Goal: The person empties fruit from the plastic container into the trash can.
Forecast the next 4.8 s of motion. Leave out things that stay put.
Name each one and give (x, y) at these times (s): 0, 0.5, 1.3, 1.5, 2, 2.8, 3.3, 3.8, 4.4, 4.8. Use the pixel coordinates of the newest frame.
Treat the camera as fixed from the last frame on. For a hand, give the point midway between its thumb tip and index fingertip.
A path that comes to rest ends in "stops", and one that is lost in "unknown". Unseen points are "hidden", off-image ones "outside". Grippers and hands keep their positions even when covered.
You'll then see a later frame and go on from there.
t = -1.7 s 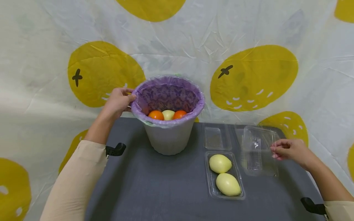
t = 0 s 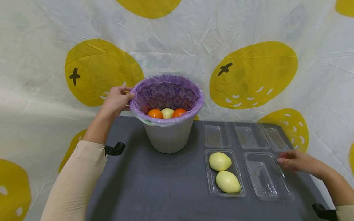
clear plastic container: (225, 173) (225, 173) (225, 173) (225, 173) (224, 172) (224, 174) (224, 169) (226, 160) (226, 145) (226, 133)
yellow lemon: (220, 161) (220, 161) (220, 161) (220, 161) (220, 161) (219, 163) (219, 159) (221, 150) (222, 134) (223, 123)
yellow lemon: (228, 182) (228, 182) (228, 182) (228, 182) (228, 182) (229, 183) (228, 179) (229, 170) (229, 153) (229, 143)
right hand: (284, 158) (268, 149) (244, 155) (242, 158) (237, 167) (237, 170) (237, 165) (239, 155) (241, 141) (242, 131)

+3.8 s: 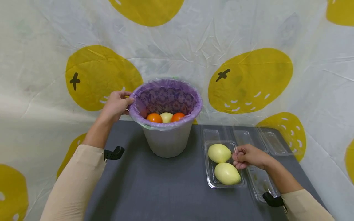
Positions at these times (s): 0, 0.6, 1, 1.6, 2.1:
clear plastic container: (224, 164) (224, 149) (224, 137) (226, 115) hidden
yellow lemon: (219, 153) (220, 138) (221, 127) (225, 105) hidden
yellow lemon: (227, 174) (227, 157) (227, 147) (229, 124) hidden
right hand: (237, 159) (239, 145) (240, 135) (244, 113) unknown

